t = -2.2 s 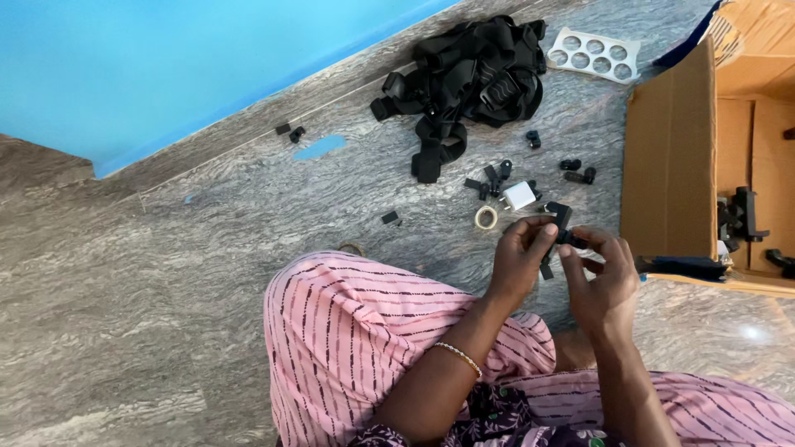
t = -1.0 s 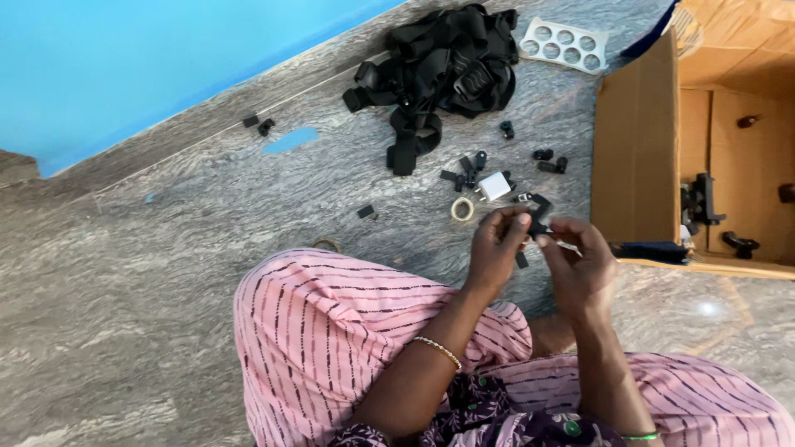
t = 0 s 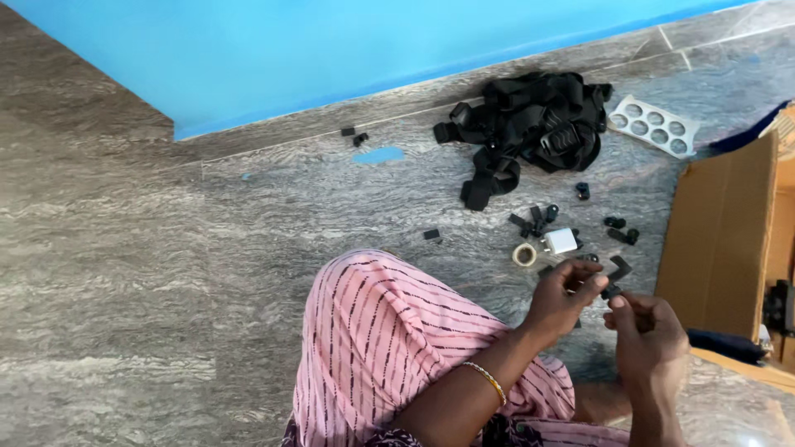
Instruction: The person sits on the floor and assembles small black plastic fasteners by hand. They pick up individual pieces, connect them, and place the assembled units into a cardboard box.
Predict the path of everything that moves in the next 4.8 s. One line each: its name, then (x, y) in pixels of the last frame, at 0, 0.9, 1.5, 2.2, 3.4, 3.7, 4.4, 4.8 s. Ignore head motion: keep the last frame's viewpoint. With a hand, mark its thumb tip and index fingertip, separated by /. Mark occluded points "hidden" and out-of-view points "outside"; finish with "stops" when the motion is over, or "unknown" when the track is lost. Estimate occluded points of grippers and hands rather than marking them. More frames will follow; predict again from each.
black plastic phone clamp: (612, 279) (616, 281) outside (752, 300) (774, 297) stops
black plastic phone clamp: (783, 307) (783, 307) hidden hidden hidden (778, 279) (589, 274) (589, 272)
left hand: (602, 281)/(599, 273) (609, 292)/(610, 277) (540, 257)/(544, 259) (549, 266)/(552, 267) (560, 268)/(559, 270) (575, 271)/(574, 264) (577, 270)/(580, 271) (577, 269)/(585, 265)
right hand: (619, 301)/(623, 302) (635, 298)/(619, 317) outside (757, 270)/(771, 280) unknown

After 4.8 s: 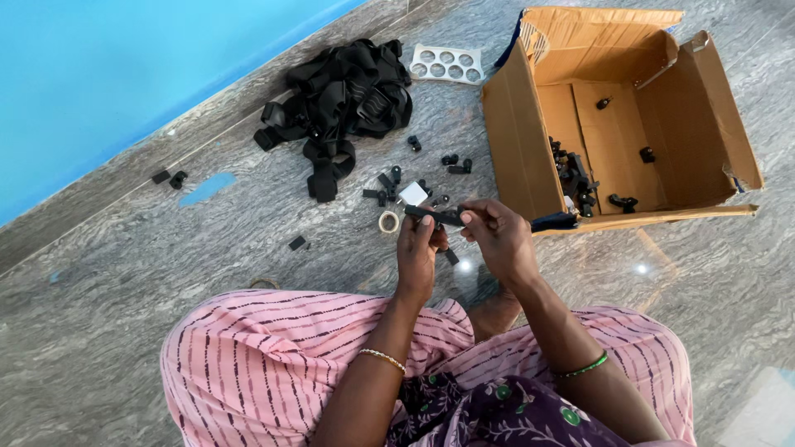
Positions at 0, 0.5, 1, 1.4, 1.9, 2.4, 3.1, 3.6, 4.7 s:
black plastic phone clamp: (436, 216) (442, 212) (439, 210) (436, 213) (437, 212) (464, 212) (470, 207) stops
left hand: (426, 218)/(433, 211) (436, 219)/(444, 218) (427, 219)/(447, 227) (425, 220)/(440, 225) (403, 214)/(426, 208) (424, 213)/(433, 223) (428, 216)/(433, 221) (427, 216)/(439, 227) (442, 220)/(445, 218)
right hand: (466, 215)/(465, 207) (459, 221)/(468, 207) (457, 221)/(466, 211) (453, 219)/(465, 221) (449, 223)/(467, 208) (473, 218)/(484, 194) (480, 215)/(489, 190) (483, 214)/(491, 189) (488, 211)/(491, 187)

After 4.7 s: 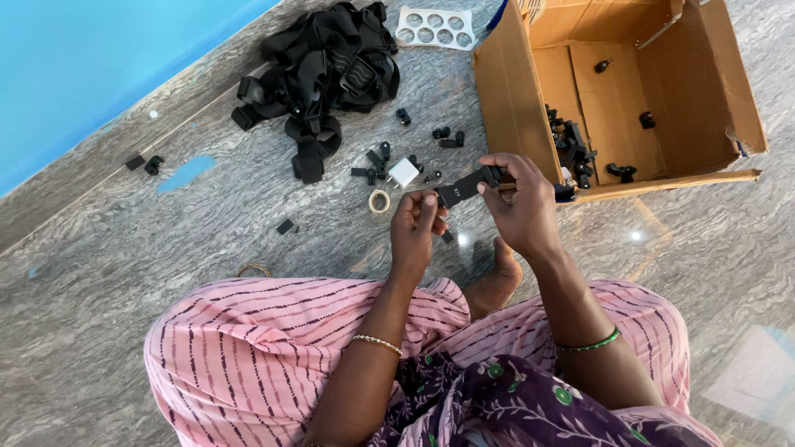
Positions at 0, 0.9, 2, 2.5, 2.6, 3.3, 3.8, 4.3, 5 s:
left hand: (432, 199)/(435, 197) (427, 198)/(436, 206) (418, 196)/(433, 209) (425, 199)/(428, 191) (432, 205)/(437, 199) (424, 197)/(437, 197) (441, 204)/(447, 201) (442, 212)/(438, 197) (445, 211)/(441, 198)

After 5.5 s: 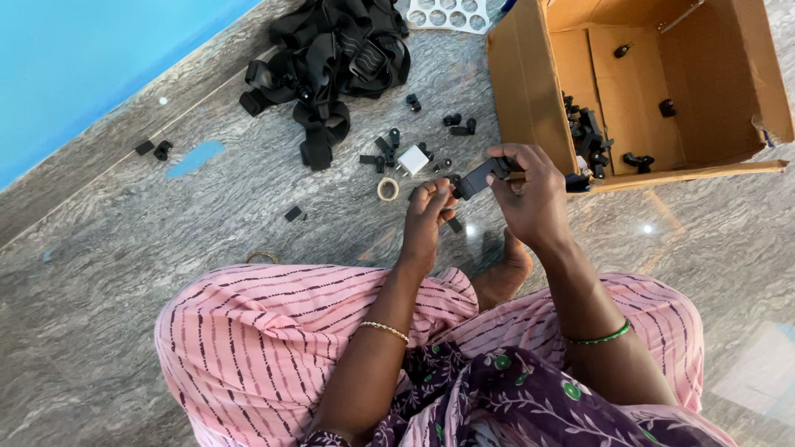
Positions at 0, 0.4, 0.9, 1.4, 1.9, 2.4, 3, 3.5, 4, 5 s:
black plastic phone clamp: (478, 178) (478, 178) (477, 178) (481, 186) (430, 191) (433, 187) (430, 188) (427, 191) stops
left hand: (443, 191)/(448, 191) (439, 190)/(450, 193) (436, 187)/(457, 197) (456, 198)/(452, 189) (420, 187)/(440, 178) (415, 186)/(437, 174) (412, 190)/(429, 175) (408, 188)/(429, 176) (406, 189)/(423, 174) (403, 188)/(423, 174)
right hand: (490, 178)/(492, 152) (489, 179)/(490, 153) (486, 179)/(490, 153) (487, 180)/(490, 154) (478, 195)/(475, 172) (463, 205)/(469, 202) (459, 206)/(466, 202) (460, 211)/(461, 199) (457, 216)/(466, 195) (455, 209)/(462, 201)

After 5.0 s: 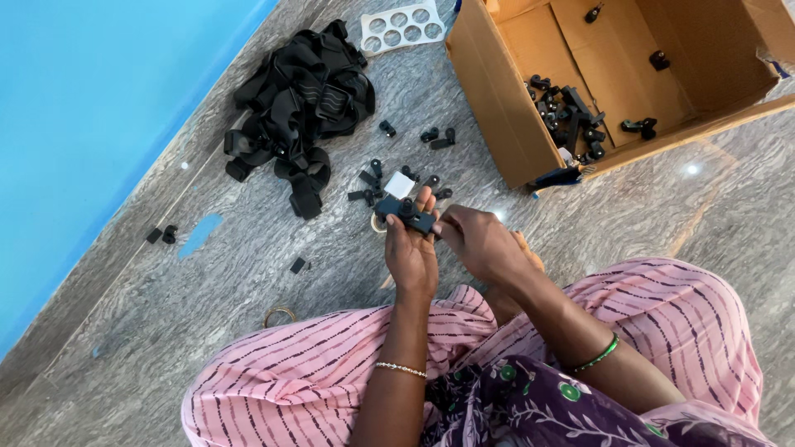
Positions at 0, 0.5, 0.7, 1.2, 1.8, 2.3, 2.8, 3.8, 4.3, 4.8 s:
right hand: (439, 228)/(446, 217) (436, 230)/(444, 206) (438, 231)/(441, 218) (438, 222)/(446, 208) (435, 221)/(440, 214) (437, 224)/(443, 208) (432, 231)/(438, 199) stops

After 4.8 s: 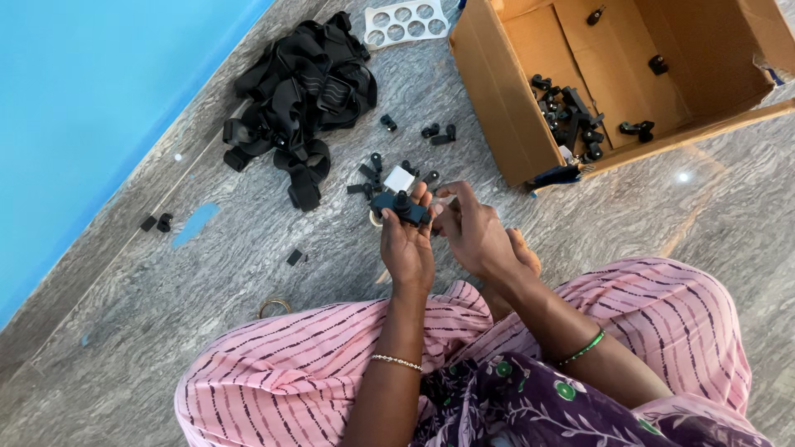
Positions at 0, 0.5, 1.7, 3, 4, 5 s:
black plastic phone clamp: (401, 207) (401, 207) (567, 114) stops
small black plastic fastener: hidden hidden (432, 225) (411, 202) (416, 202) (419, 197)
left hand: (381, 213)/(404, 190) (382, 212)/(404, 190) (368, 223)/(379, 212) (406, 207)/(405, 196) (391, 208)/(388, 199) (394, 210)/(394, 201)
right hand: (432, 216)/(440, 195) (428, 221)/(439, 206) (541, 131)/(550, 137) (424, 208)/(418, 191) (422, 201)/(429, 191) (423, 203)/(433, 195)

